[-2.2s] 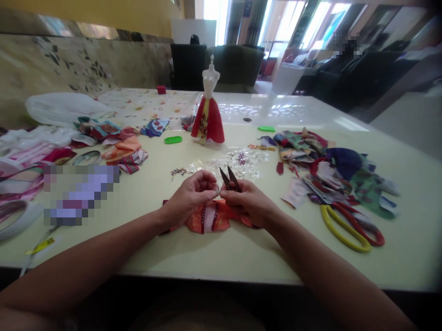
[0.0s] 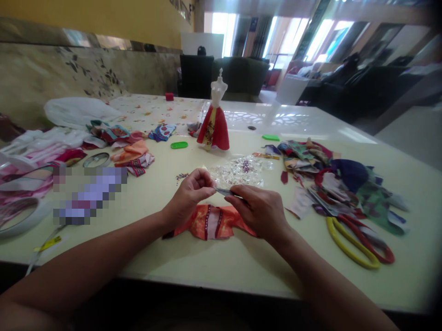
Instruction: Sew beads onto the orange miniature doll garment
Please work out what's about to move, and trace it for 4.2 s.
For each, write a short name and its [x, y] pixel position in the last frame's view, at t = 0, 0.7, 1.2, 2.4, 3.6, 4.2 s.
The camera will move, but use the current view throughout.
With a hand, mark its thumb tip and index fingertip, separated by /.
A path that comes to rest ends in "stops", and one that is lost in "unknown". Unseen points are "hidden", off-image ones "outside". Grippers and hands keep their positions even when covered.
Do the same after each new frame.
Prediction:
right hand: [228, 198]/[230, 196] [227, 197]/[229, 198] [228, 195]/[231, 205] [228, 197]/[232, 199] stops

